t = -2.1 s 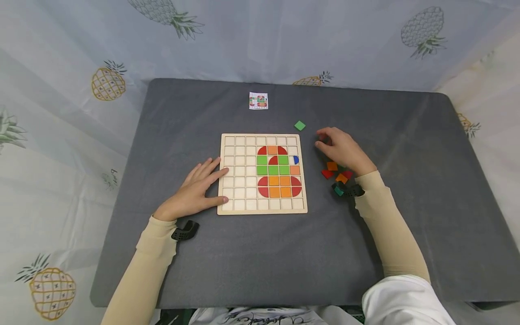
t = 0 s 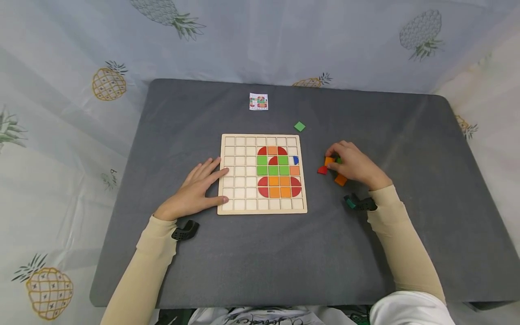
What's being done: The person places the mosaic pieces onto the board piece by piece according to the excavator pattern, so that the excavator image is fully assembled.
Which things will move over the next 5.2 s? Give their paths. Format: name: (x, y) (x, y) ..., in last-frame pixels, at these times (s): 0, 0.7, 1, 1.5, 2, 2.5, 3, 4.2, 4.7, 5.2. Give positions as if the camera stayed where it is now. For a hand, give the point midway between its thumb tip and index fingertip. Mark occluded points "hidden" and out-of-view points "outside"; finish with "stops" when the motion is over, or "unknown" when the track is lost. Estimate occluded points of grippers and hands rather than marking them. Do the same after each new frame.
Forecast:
orange square tile: (329, 162) (278, 141) (251, 149) (250, 161) stops
green square tile: (300, 126) (300, 126) (300, 126) (300, 126) (300, 126) (299, 126) (298, 126) (238, 156) (238, 159) (238, 161)
right hand: (329, 161) (278, 141) (252, 149) (249, 159) (250, 158) (278, 129) (298, 124) (234, 157) (235, 161) (261, 145)

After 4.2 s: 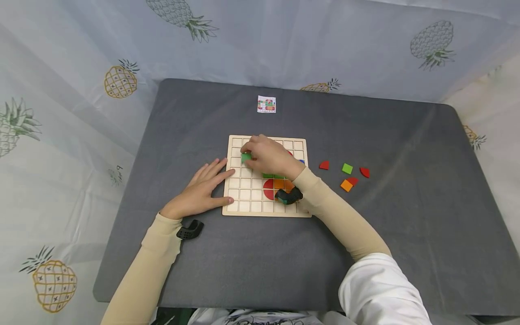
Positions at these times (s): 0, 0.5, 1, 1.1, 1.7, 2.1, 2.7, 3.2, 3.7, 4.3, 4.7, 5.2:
red quarter-circle tile: (324, 165) (324, 165) (324, 165) (324, 165) (324, 165) (325, 166) (325, 147) (299, 127) (263, 132) (238, 149) (235, 160) (235, 162)
right hand: (242, 158) (242, 162) (270, 147) (278, 145) (337, 150) (326, 164) (325, 150) (298, 129) (262, 136) (236, 152) (232, 162) (232, 165)

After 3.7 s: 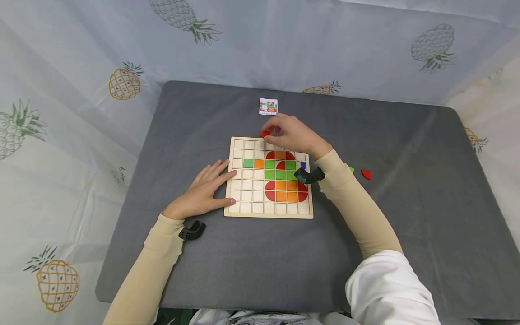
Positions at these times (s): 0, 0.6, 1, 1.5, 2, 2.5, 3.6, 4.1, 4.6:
red quarter-circle tile: (265, 134) (240, 150) (237, 161) stops
lime green square tile: (352, 170) (352, 170) (352, 170) (352, 170) (352, 170) hidden (347, 166) (326, 150) (280, 147)
right hand: (264, 137) (238, 153) (234, 163) (234, 166) (251, 160) (324, 162) (348, 167) (329, 152) (281, 147)

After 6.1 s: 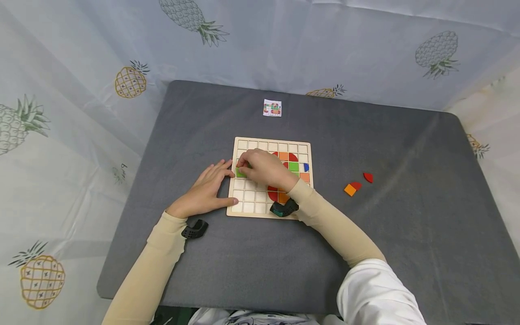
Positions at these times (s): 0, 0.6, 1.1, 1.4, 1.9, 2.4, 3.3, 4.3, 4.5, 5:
orange square tile: (350, 190) (350, 190) (350, 190) (350, 190) (350, 190) (350, 190) (351, 189) (317, 157) (298, 154) (259, 164)
right hand: (238, 170) (237, 172) (238, 173) (239, 174) (287, 170) (350, 167) (353, 188) (319, 159) (300, 156) (259, 166)

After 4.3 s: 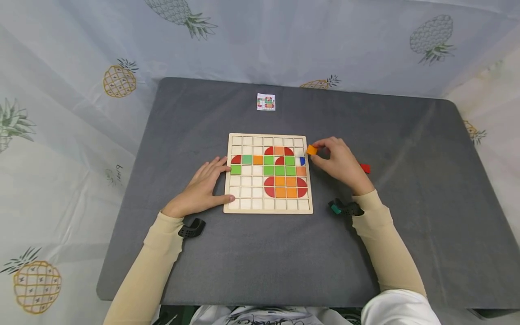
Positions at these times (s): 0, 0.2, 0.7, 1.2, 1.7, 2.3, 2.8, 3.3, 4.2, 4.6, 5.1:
orange square tile: (312, 151) (293, 148) (253, 160) (235, 179) stops
red quarter-circle tile: (349, 175) (349, 175) (349, 175) (349, 175) (349, 175) (349, 175) (347, 171) (347, 170) (336, 158) (306, 154) (262, 169)
right hand: (314, 153) (294, 151) (254, 162) (236, 180) (233, 183) (250, 166) (316, 158) (351, 164) (337, 160) (305, 158) (261, 171)

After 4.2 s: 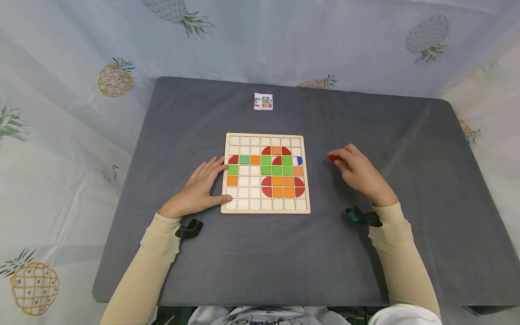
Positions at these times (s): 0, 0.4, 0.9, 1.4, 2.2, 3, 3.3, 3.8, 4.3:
red quarter-circle tile: (333, 157) (304, 153) (260, 169) (242, 183) (242, 191) stops
right hand: (335, 159) (302, 157) (258, 170) (243, 183) (241, 191) (279, 158) (322, 150) (349, 144) (361, 156)

